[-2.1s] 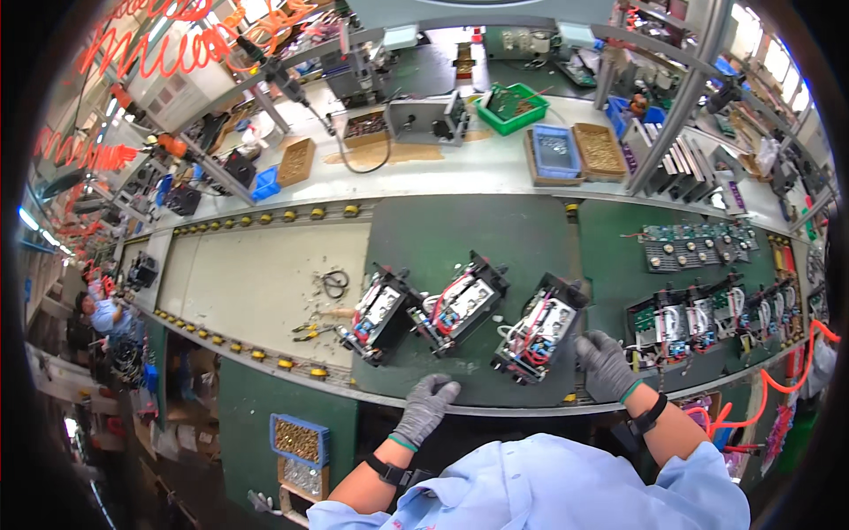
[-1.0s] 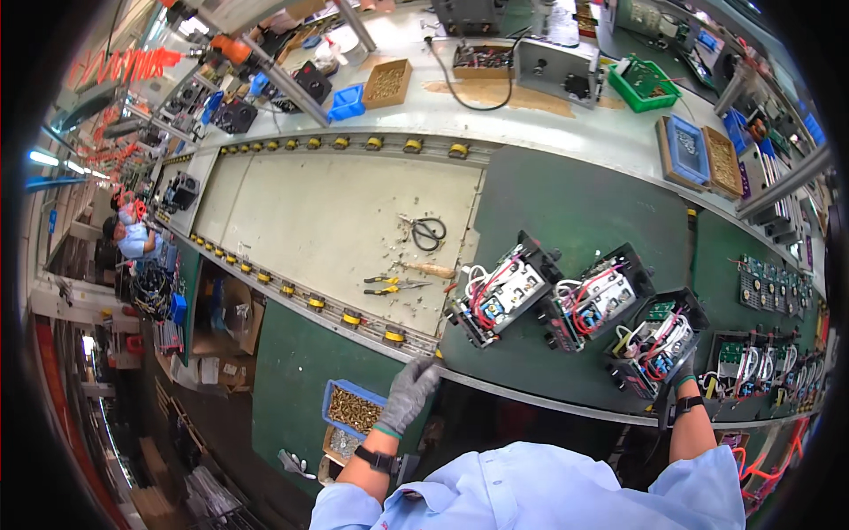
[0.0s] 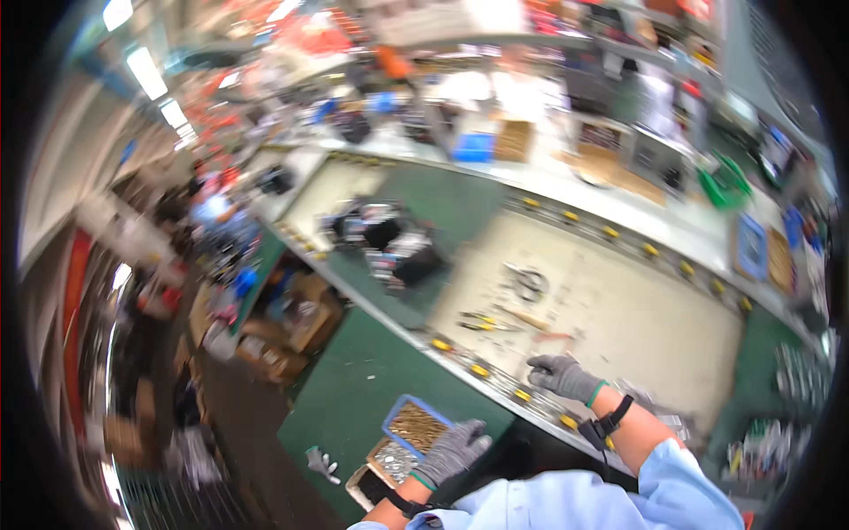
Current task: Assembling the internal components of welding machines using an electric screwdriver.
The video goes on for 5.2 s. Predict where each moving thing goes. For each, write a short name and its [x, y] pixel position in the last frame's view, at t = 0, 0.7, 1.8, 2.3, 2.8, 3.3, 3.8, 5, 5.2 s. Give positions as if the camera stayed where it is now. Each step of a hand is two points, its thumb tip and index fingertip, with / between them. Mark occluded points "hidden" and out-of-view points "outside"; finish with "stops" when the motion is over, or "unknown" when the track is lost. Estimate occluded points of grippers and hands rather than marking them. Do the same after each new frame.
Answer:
left hand: [488, 441]/[479, 427] [567, 438]/[563, 424] [512, 511]/[506, 510] [518, 479]/[513, 478] stops
right hand: [533, 377]/[534, 362] [678, 494]/[683, 487] [598, 503]/[600, 491] [650, 492]/[682, 468] [585, 466]/[611, 447] unknown

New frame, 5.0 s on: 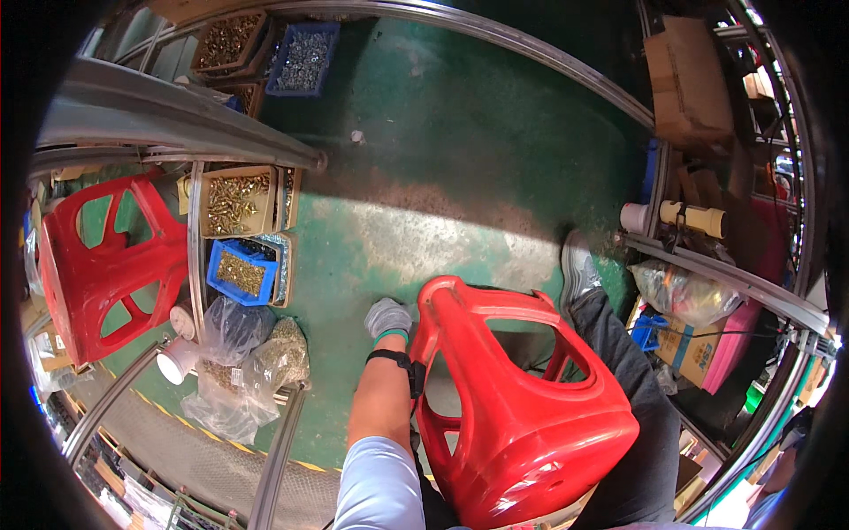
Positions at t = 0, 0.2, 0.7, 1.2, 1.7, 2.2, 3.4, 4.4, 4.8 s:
red plastic stool: [520, 400] [520, 400] [591, 529] hidden hidden hidden hidden hidden hidden
left hand: [403, 306]/[392, 311] [399, 318]/[388, 324] [474, 512]/[453, 498] unknown

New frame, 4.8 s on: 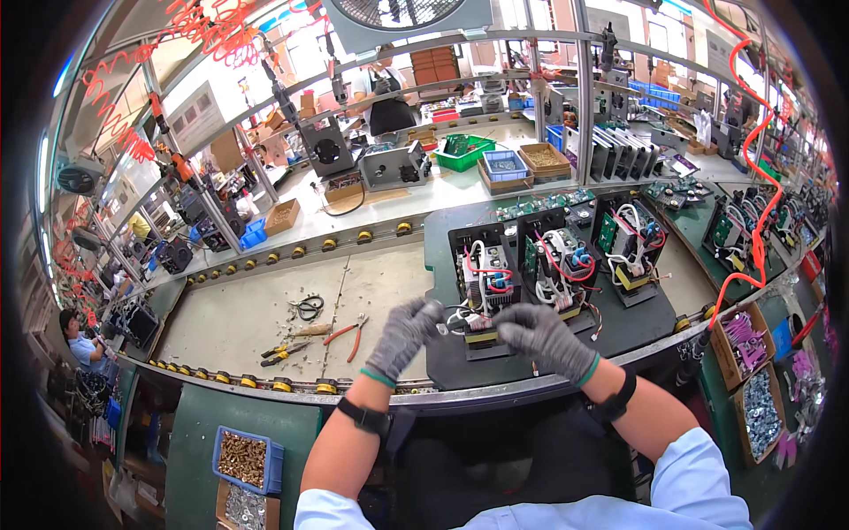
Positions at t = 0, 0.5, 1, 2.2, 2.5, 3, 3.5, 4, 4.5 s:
left hand: [445, 312]/[443, 310] [487, 301]/[473, 294] [484, 381]/[468, 373] [484, 344]/[479, 309] [491, 346]/[480, 315] [482, 346]/[482, 320] [476, 334]/[472, 325] [478, 332]/[478, 319] [457, 330]/[462, 313]
right hand: [501, 329]/[495, 328] [520, 330]/[504, 345] [519, 347]/[527, 345] [505, 339]/[513, 335] [510, 347]/[513, 338] [484, 328]/[484, 344] [489, 329]/[478, 345] [467, 366]/[473, 355] [473, 367]/[479, 368]

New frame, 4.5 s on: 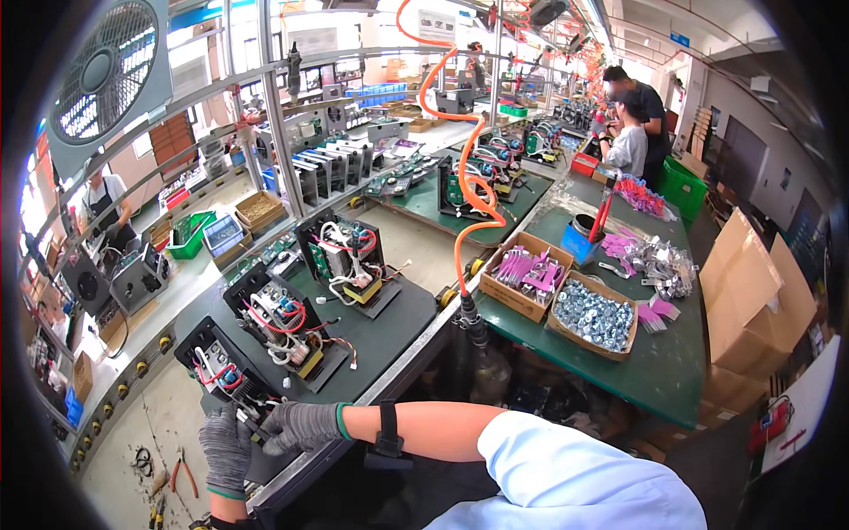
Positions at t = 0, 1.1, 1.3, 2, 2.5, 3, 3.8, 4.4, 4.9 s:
wired welding machine chassis: [228, 378] [218, 376] [217, 373] [219, 373] [220, 368] [216, 371] [207, 375] stops
wired welding machine chassis: [283, 325] [283, 325] [283, 325] [283, 325] [283, 325] [277, 330] [275, 323] [275, 326] [260, 320]
left hand: [241, 424]/[235, 407] [228, 419]/[224, 406] [241, 419]/[230, 398] [259, 410]/[232, 396] [248, 400]/[235, 392] [254, 411]/[233, 398] [281, 356]/[274, 350] [271, 348]/[269, 351] [284, 373]/[272, 355]
right hand: [270, 453]/[279, 450] [258, 451]/[250, 438] [263, 443]/[266, 425] [271, 428]/[273, 418] [264, 415]/[255, 401] [246, 329]/[254, 316] [327, 366]/[338, 379] [333, 393]/[327, 381] [299, 372]/[300, 363]

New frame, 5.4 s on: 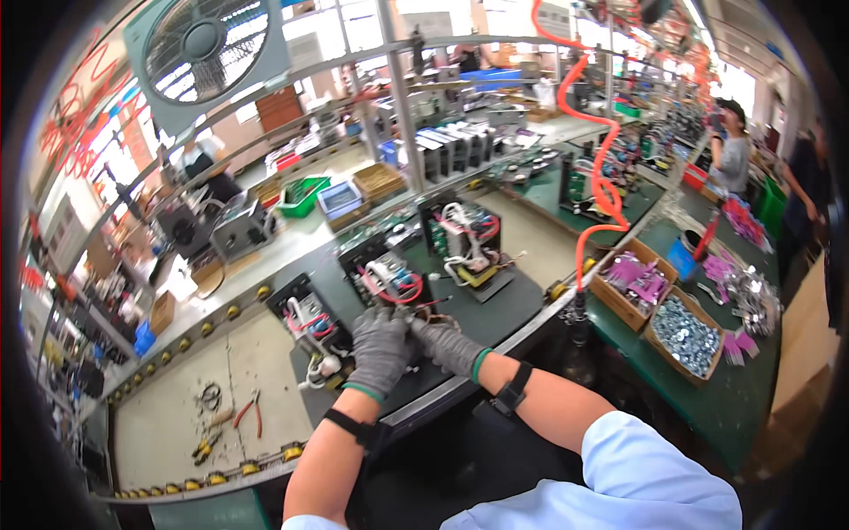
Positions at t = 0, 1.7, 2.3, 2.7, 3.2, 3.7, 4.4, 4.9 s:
green conveyor pallet: [409, 302] [409, 302] [409, 302] [409, 302] [409, 302] [407, 311] [378, 333] [377, 335]
wired welding machine chassis: [313, 331] [313, 331] [313, 331] [313, 331] [313, 331] [312, 333] [281, 353] [279, 353]
wired welding machine chassis: [387, 285] [392, 286] [389, 283] [388, 285] [381, 293] [381, 293] [344, 311] [337, 306]
wired welding machine chassis: [468, 242] [468, 242] [468, 242] [468, 242] [468, 242] [468, 242] [431, 261] [429, 258]
black rack of green circuit boards: [381, 232] [381, 232] [381, 232] [381, 232] [381, 232] [381, 232] [358, 248] [360, 247]
left hand: [411, 339]/[402, 314] [428, 324]/[403, 319] [412, 345]/[399, 314] [403, 348]/[393, 318] [332, 352]/[324, 339] [342, 376]/[337, 385] [299, 395]/[295, 394] [427, 283]/[416, 268]
right hand: [406, 329]/[412, 335] [448, 320]/[451, 303] [415, 332]/[425, 330] [409, 343]/[418, 337] [433, 383]/[435, 364] [440, 361]/[443, 345] [417, 411]/[420, 375] [466, 267]/[472, 251]

